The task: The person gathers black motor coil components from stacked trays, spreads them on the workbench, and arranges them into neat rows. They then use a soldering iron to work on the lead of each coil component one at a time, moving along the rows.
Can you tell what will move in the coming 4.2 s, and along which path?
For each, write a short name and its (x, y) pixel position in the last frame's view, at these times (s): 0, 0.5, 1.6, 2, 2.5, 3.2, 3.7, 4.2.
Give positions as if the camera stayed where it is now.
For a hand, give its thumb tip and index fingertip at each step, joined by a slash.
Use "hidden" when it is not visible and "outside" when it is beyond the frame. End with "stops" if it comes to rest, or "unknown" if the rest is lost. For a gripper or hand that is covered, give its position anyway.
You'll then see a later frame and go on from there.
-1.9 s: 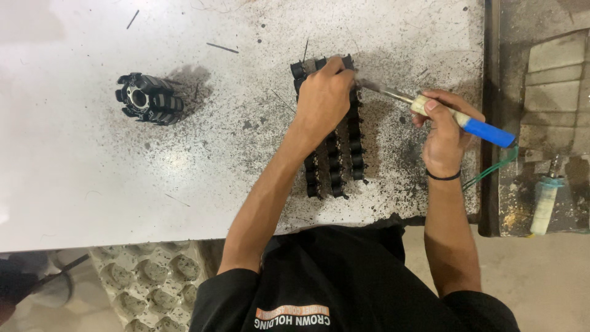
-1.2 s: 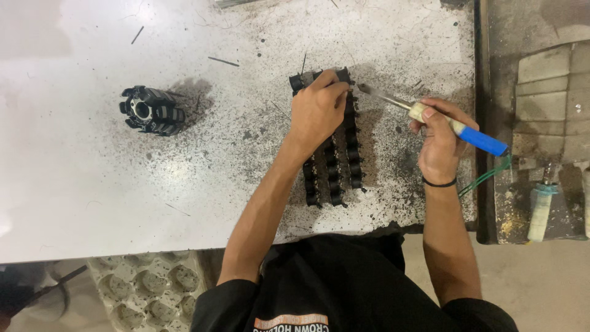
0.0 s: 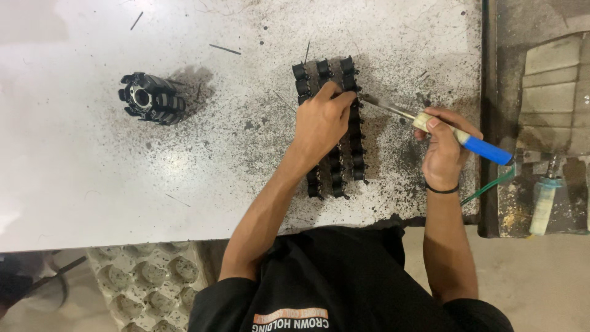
soldering iron with blue and cream handle: (437, 128) (436, 128) (438, 129) (440, 128) (439, 148) stops
left hand: (347, 102)/(353, 94) (350, 102)/(355, 97) (350, 100)/(355, 95) (348, 99)/(353, 95) (345, 114)/(350, 105) (350, 121)/(353, 116) stops
right hand: (436, 119)/(432, 113) (436, 120)/(430, 113) (440, 120)/(435, 114) (440, 121)/(435, 114) (442, 138)/(438, 130) (434, 143)/(430, 134) stops

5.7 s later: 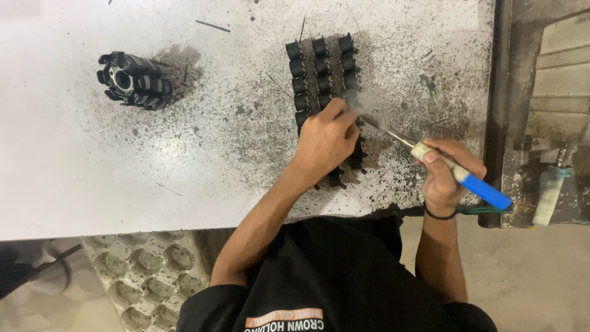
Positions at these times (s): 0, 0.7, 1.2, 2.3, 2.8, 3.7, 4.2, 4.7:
soldering iron with blue and cream handle: (435, 160) (442, 154) (471, 164) (441, 173) (439, 177) (438, 179) (444, 179) (445, 176)
left hand: (350, 125)/(354, 117) (351, 120)/(355, 113) (348, 122)/(348, 113) (352, 142)/(355, 132) stops
right hand: (435, 153)/(435, 142) (443, 149)/(443, 138) (464, 154)/(458, 146) (446, 168)/(440, 156) (438, 170)/(439, 160) (438, 174)/(437, 162) (443, 174)/(445, 163) (444, 172)/(442, 160)

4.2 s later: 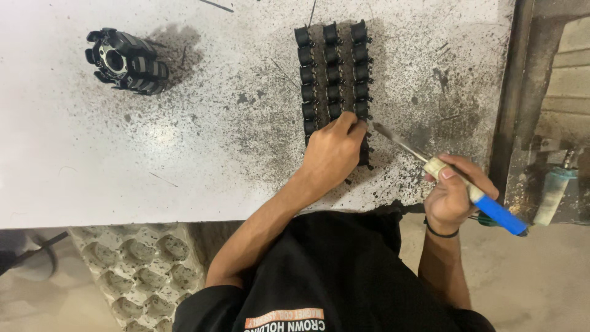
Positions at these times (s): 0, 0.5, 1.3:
soldering iron with blue and cream handle: (450, 177) (452, 174) (463, 178)
left hand: (357, 137)/(362, 127) (354, 135)/(361, 126) (356, 149)/(361, 136)
right hand: (450, 172)/(452, 161) (451, 170)/(449, 157) (469, 175)/(458, 163)

